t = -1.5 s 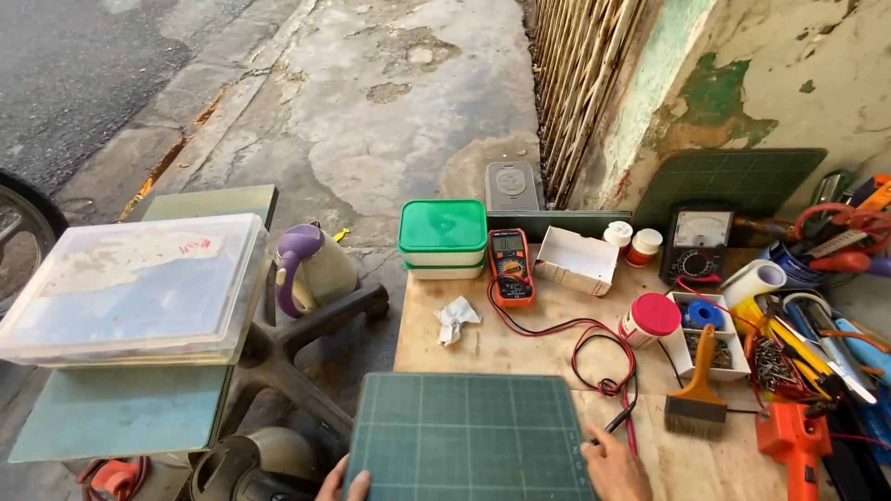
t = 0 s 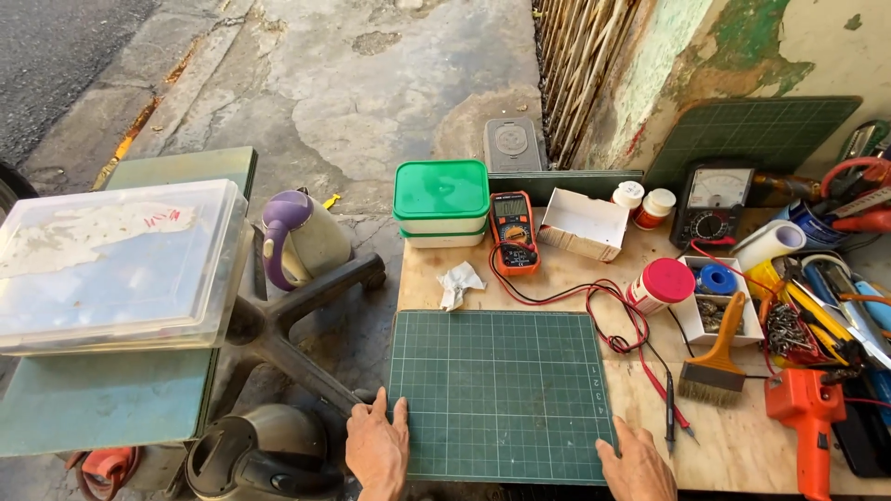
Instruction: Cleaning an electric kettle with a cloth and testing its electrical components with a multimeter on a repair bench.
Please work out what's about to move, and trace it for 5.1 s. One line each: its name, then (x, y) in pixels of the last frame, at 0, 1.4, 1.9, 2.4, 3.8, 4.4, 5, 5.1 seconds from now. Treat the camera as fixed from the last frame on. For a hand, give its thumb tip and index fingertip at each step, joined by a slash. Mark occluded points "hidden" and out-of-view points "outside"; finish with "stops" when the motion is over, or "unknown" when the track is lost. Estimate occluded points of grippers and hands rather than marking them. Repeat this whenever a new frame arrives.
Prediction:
steel kettle with black handle: (265, 449) (249, 471) (322, 417) (422, 343) (454, 352) (460, 351) (442, 346) (442, 352)
crumpled white cloth: (458, 284) (458, 284) (451, 285) (478, 262) (440, 285) (512, 307) (471, 279) (492, 299)
left hand: (401, 400)/(380, 391) (277, 492)/outside unknown
right hand: (600, 436)/(620, 414) (473, 378)/(470, 356) (457, 299)/(454, 282) (489, 280)/(486, 267) (455, 291)/(450, 283) (524, 315)/(518, 313) (485, 277)/(475, 273) (506, 307)/(500, 289)

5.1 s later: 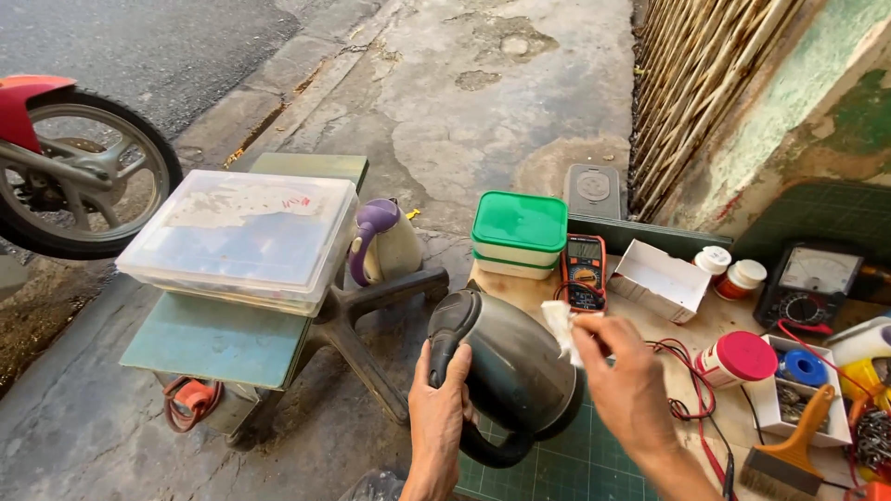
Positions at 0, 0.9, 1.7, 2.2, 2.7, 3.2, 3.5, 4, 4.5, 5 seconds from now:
steel kettle with black handle: (504, 369) (477, 396) (474, 411) (507, 422) (507, 402) (497, 413) (516, 420) (524, 430) (548, 424) (544, 428)
crumpled white cloth: (561, 330) (533, 349) (560, 410) (554, 386) (584, 373) (552, 347) (535, 360) (554, 369) (500, 428) (540, 396)
left hand: (463, 347)/(417, 343) (421, 400)/(412, 389) (408, 428)/(412, 420) (440, 422)/(424, 388) (446, 382)/(451, 389) (428, 382)/(423, 387) (456, 387)/(443, 366) (478, 397)/(469, 370) (493, 384)/(491, 371) (504, 373)/(500, 361)
right hand: (574, 341)/(571, 322) (540, 360)/(539, 360) (568, 427)/(568, 408) (554, 390)/(548, 390) (591, 384)/(588, 367) (564, 376)/(553, 348) (549, 360)/(536, 359) (567, 375)/(559, 362) (512, 461)/(493, 436) (567, 427)/(539, 398)

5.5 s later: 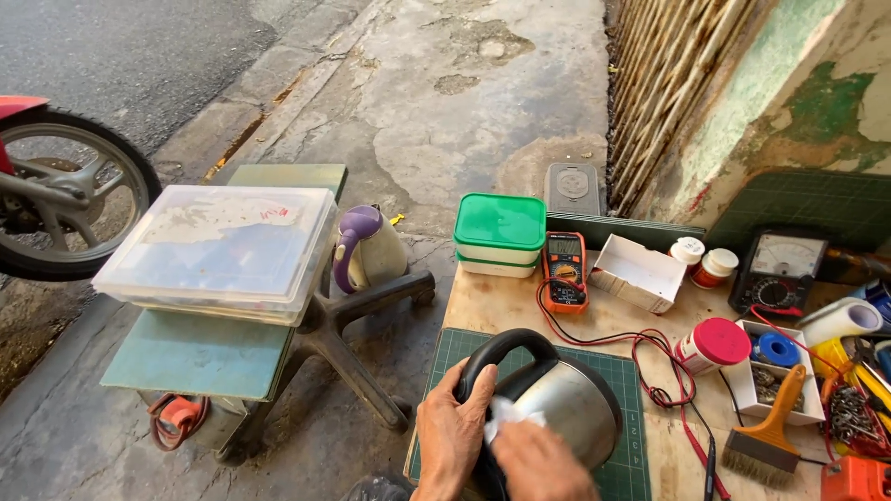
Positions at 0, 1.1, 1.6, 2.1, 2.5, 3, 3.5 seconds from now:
steel kettle with black handle: (543, 413) (480, 404) (503, 384) (503, 377) (492, 376) (506, 372) (503, 376)
crumpled white cloth: (510, 416) (550, 371) (562, 383) (574, 360) (527, 324) (415, 414) (519, 451)
left hand: (491, 367)/(486, 364) (403, 403)/(398, 426) (436, 400)/(436, 405) (409, 359)/(434, 375) (406, 393)/(400, 384) (437, 403)/(438, 376) (431, 413)/(429, 376)
right hand: (515, 451)/(493, 435) (558, 399)/(550, 370) (572, 412)/(568, 386) (572, 371)/(572, 350) (542, 353)/(535, 334) (442, 424)/(425, 401) (547, 435)/(534, 416)

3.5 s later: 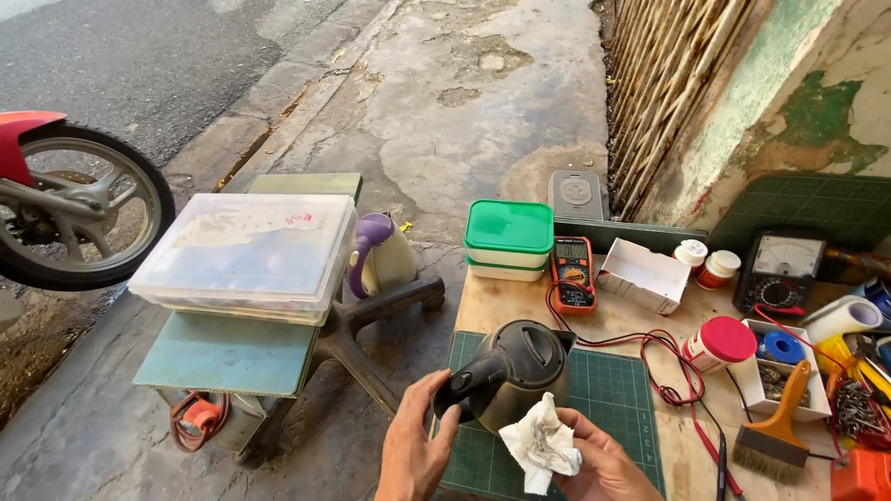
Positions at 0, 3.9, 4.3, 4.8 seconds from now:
steel kettle with black handle: (521, 373) (580, 359) (592, 373) (624, 386)
crumpled white cloth: (540, 443) (429, 363) stops
left hand: (454, 409)/(449, 374) (565, 402)/(546, 336) (549, 387)/(549, 350) (563, 401)/(569, 349)

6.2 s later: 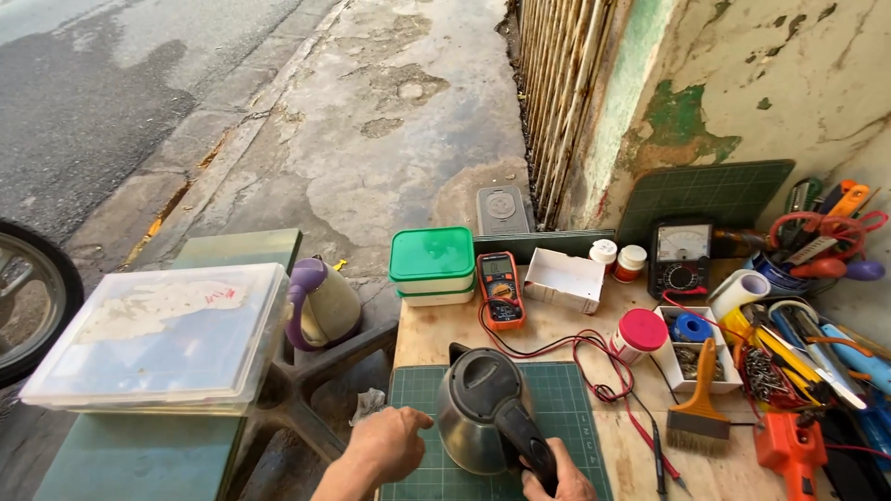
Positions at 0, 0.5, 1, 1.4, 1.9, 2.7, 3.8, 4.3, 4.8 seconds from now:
steel kettle with black handle: (483, 408) (495, 391) stops
red multimeter probe: (654, 448) (654, 448) (643, 422) (644, 304) (539, 309) (547, 294) (557, 335) (528, 310) (673, 252)
black multimeter probe: (659, 459) (659, 459) (662, 428) (667, 298) (602, 257) (596, 304) (600, 335) (566, 328) (688, 269)
left hand: (409, 437)/(432, 424) (430, 410)/(428, 387) (531, 388)/(527, 382) (612, 337)/(613, 292) (533, 289)/(533, 295) (555, 297)/(554, 303) (567, 340)/(569, 341) (543, 309)/(544, 320) (557, 493)/(509, 462)
right hand: (522, 473)/(524, 454) (640, 448)/(671, 445) (640, 421)/(642, 382) (652, 330)/(634, 306) (583, 283)/(581, 293) (582, 278)/(550, 267) (583, 311)/(553, 311) (537, 334)/(528, 326) (656, 260)/(649, 256)

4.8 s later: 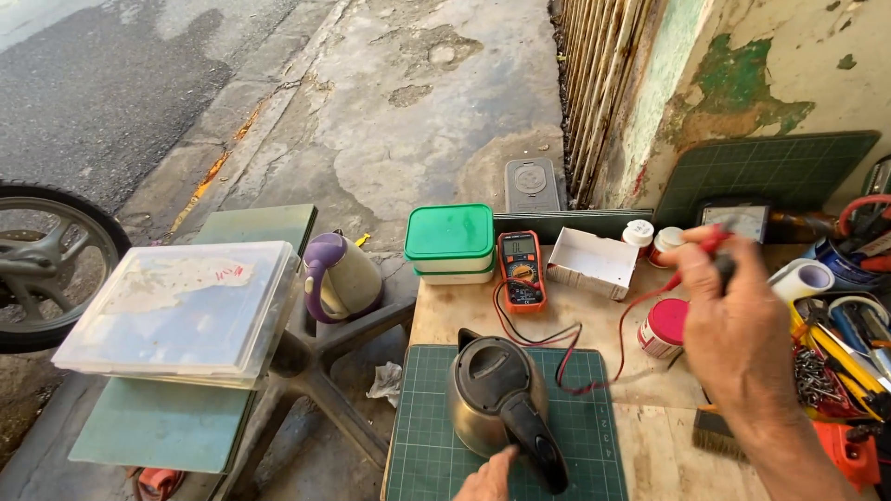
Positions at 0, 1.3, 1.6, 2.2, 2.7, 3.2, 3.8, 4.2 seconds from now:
steel kettle with black handle: (496, 394) (496, 407) (484, 416) (476, 417) (498, 392) (497, 390) (499, 390) (499, 399)
red multimeter probe: (707, 246) (630, 317) (630, 327) (611, 333) (609, 336) (608, 339) (608, 341) (589, 463)
black multimeter probe: (723, 269) (641, 328) (641, 337) (623, 342) (621, 344) (620, 347) (620, 350) (605, 412)
left hand: (562, 493)/(515, 455) (393, 407)/(441, 394) (393, 425)/(433, 418) (437, 476)/(440, 495) (475, 467)/(482, 468) (480, 468)/(488, 468) (481, 466)/(490, 466) (480, 464)/(494, 476)
right hand: (686, 254)/(680, 248) (629, 336)/(641, 345) (629, 343)/(633, 337) (614, 350)/(615, 335) (612, 356)/(619, 351) (611, 356)/(621, 354) (614, 362)/(622, 361) (636, 376)/(621, 339)

